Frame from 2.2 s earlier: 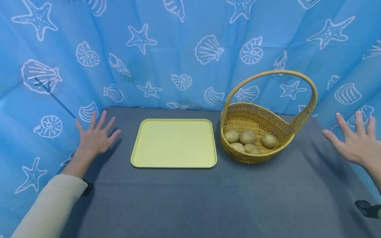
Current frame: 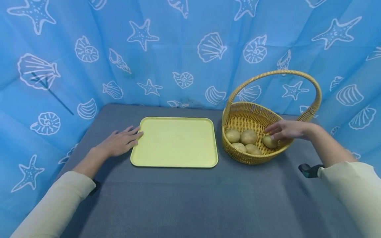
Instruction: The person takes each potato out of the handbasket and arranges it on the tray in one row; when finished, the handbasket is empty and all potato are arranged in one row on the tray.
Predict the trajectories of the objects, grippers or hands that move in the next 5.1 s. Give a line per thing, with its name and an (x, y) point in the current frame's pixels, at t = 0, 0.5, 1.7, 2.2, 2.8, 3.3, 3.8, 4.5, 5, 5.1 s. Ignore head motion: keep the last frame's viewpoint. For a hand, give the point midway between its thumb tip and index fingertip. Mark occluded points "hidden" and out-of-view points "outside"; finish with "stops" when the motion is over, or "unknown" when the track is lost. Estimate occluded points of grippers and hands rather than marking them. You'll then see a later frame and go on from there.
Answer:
small round potato: (270, 141) (269, 145) (223, 129) (185, 131) (155, 142) (141, 150) stops
right hand: (271, 135) (269, 142) (225, 126) (186, 128) (155, 137) (141, 145) (146, 143) (208, 126) (249, 127) (252, 127)

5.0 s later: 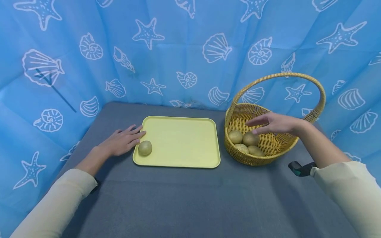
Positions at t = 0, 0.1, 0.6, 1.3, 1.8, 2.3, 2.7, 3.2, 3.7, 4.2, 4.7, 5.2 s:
large brown potato: (251, 139) (251, 139) (251, 139) (251, 139) (252, 139) (256, 135) (253, 133) (228, 136) (197, 143) (174, 146) (161, 149) (161, 149)
right hand: (253, 128) (255, 128) (257, 131) (255, 134) (254, 133) (259, 130) (255, 128) (228, 132) (198, 139) (176, 143) (165, 141) (166, 142)

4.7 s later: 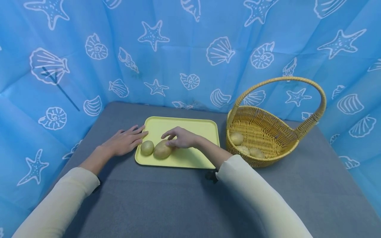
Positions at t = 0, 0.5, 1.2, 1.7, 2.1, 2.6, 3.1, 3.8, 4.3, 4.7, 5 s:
elongated potato: (257, 153) (257, 153) (257, 153) (257, 153) (257, 153) (257, 153) (257, 153) (252, 142) (219, 138) (197, 147) (185, 149)
right hand: (167, 142) (168, 142) (221, 135) (255, 139) (261, 149) (258, 151) (258, 154) (250, 141) (219, 136) (197, 145) (186, 147)

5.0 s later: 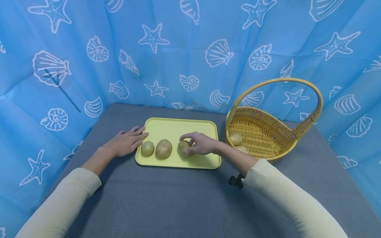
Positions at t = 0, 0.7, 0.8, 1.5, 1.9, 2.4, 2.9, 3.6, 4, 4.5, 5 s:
pale lumpy potato: (242, 149) (242, 149) (242, 149) (242, 149) (242, 149) (242, 149) (242, 150) (242, 148) (241, 139) (227, 139) (203, 146)
right hand: (186, 147) (183, 147) (183, 147) (202, 143) (233, 139) (246, 143) (244, 149) (244, 147) (242, 138) (227, 138) (204, 145)

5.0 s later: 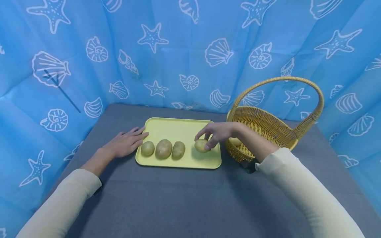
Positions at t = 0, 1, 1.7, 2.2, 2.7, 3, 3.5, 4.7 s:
pale lumpy potato: (202, 145) (191, 155) (197, 153) stops
oval yellowish potato: (235, 141) (235, 141) (235, 141) (235, 141) (235, 141) (236, 139) (236, 139) (240, 134)
right hand: (204, 145) (196, 151) (201, 146) (236, 132) (244, 133) (240, 133) (239, 137) (242, 134)

